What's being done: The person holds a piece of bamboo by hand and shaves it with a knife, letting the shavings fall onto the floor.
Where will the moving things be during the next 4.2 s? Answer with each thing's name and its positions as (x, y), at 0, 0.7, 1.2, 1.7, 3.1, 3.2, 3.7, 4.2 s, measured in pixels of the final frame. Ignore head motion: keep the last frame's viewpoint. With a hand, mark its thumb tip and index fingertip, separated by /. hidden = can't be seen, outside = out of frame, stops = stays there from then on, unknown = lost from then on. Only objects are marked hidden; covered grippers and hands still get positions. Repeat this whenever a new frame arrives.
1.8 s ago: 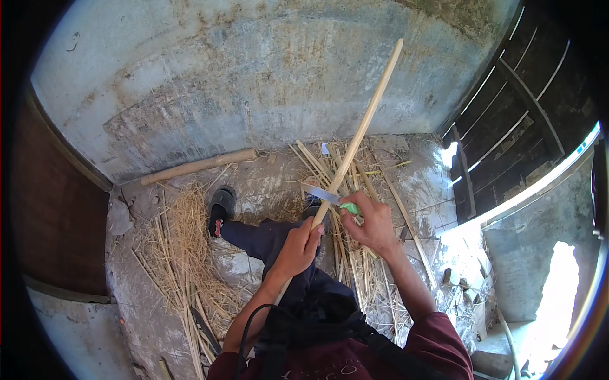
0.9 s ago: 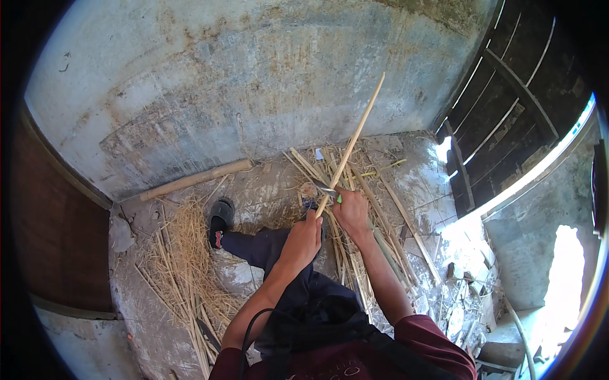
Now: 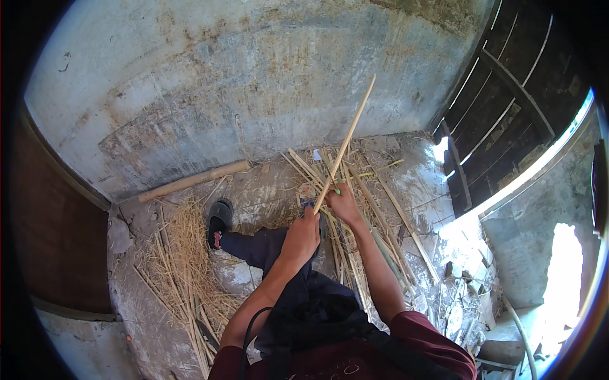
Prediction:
long pale bamboo strip: (335, 169) (356, 186) (341, 172) (338, 168) (323, 166) (320, 166) (322, 168) (329, 173)
knife with green handle: (334, 189) (389, 141) (334, 191) (331, 187) (322, 182) (320, 180) (324, 184) (326, 185)
left hand: (319, 217)/(311, 219) (327, 231)/(318, 231) (320, 218)/(318, 224) (318, 217)/(314, 224) (305, 214)/(303, 229) (305, 213)/(303, 228) (306, 213)/(303, 228) (311, 215)/(308, 229)
right hand: (330, 189)/(328, 187) (386, 152)/(388, 153) (340, 195)/(337, 191) (336, 189)/(333, 183) (325, 184)/(328, 179) (325, 182)/(328, 178) (322, 191)/(321, 189) (330, 188)/(332, 181)

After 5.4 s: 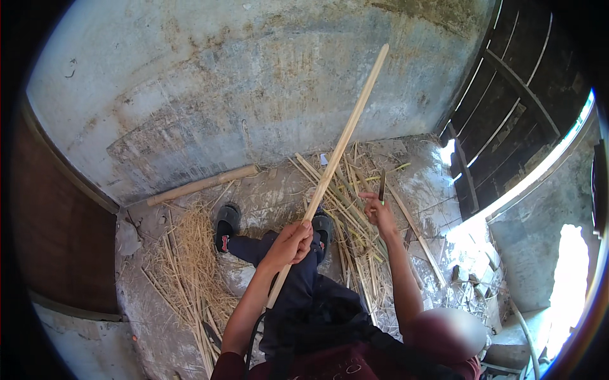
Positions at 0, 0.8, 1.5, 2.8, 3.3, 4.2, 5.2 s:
long pale bamboo strip: (331, 169) (345, 171) (337, 178) (343, 184) (347, 184) (340, 179) (348, 191)
knife with green handle: (382, 191) (359, 184) (341, 208) (336, 211) (341, 209) (388, 189) (361, 201)
left hand: (307, 221)/(305, 238) (325, 218)/(326, 224) (323, 218)/(320, 229) (321, 219)/(321, 232) (323, 222)/(321, 235) (318, 223)/(319, 236) (327, 234)/(319, 236)
right hand: (371, 201)/(363, 196) (338, 191)/(338, 195) (347, 218)/(350, 210) (343, 222)/(340, 215) (350, 220)/(344, 214) (388, 206)/(388, 199) (368, 210)/(363, 203)

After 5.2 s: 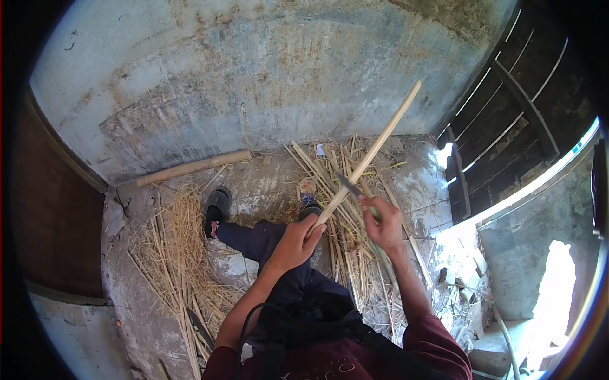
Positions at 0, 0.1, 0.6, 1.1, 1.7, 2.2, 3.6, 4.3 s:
long pale bamboo strip: (348, 185) (351, 184) (359, 184) (357, 187) (360, 188) (362, 187) (363, 182) (368, 188)
knife with green handle: (361, 197) (383, 179) (345, 206) (340, 208) (351, 198) (378, 179) (397, 153) (426, 136)
right hand: (368, 207)/(363, 200) (388, 196)/(384, 190) (354, 219)/(349, 212) (352, 220)/(346, 215) (366, 213)/(360, 203) (389, 189)/(385, 183) (406, 163)/(404, 158) (423, 146)/(419, 139)

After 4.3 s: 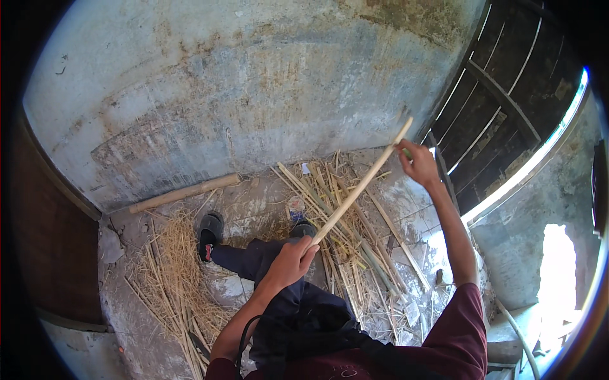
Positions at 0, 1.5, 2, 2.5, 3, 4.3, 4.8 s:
knife with green handle: (402, 144) (359, 208) (327, 230) (358, 205) (329, 226) (326, 232) (343, 217)
left hand: (316, 248)/(305, 250) (314, 237)/(319, 248) (314, 237)/(312, 254) (308, 237)/(303, 256) (323, 249)/(316, 262) (321, 245)/(320, 250) (320, 247)/(316, 251)
right hand: (400, 155)/(396, 149) (363, 223)/(364, 213) (333, 241)/(333, 233) (360, 216)/(359, 213) (336, 237)/(332, 230) (335, 241)/(332, 236) (349, 229)/(346, 224)

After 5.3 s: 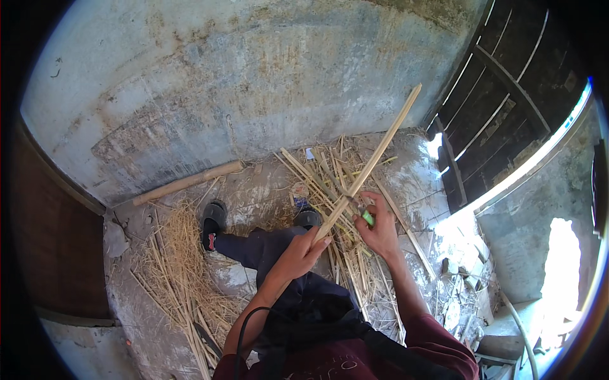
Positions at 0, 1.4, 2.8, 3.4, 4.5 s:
long pale bamboo strip: (352, 191) (349, 188) (349, 184) (323, 190) (313, 194)
knife with green handle: (359, 208) (348, 198) (382, 152) (373, 126) (371, 212)
left hand: (329, 240)/(322, 240) (325, 236)/(320, 235) (315, 248)/(313, 248) (284, 269)/(282, 271) (279, 254)/(278, 266)
right hand: (363, 216)/(363, 203) (353, 198)/(352, 198) (387, 157)/(381, 145) (380, 136)/(375, 127) (373, 213)/(373, 210)

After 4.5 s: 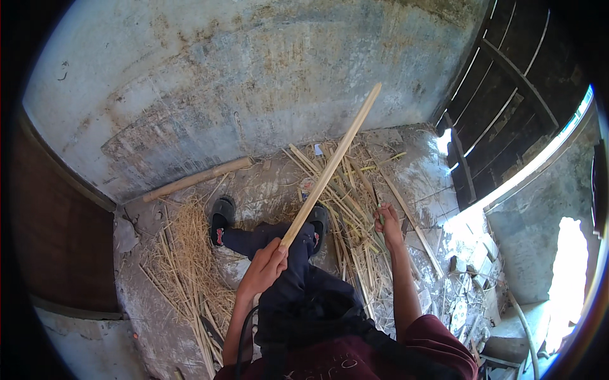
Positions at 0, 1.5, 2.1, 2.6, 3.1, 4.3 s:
long pale bamboo strip: (319, 188) (342, 176) (335, 180) (334, 179) (337, 177) (341, 181)
knife with green handle: (379, 208) (351, 209) (325, 223) (326, 220) (330, 213) (361, 170)
left hand: (284, 247)/(283, 259) (316, 237)/(311, 225) (307, 236)/(314, 232) (307, 238)/(313, 231) stops
right hand: (380, 208)/(380, 206) (354, 222)/(360, 211) (330, 234)/(332, 227) (333, 227)/(334, 224) (337, 223)/(339, 218) (364, 180)/(366, 178)

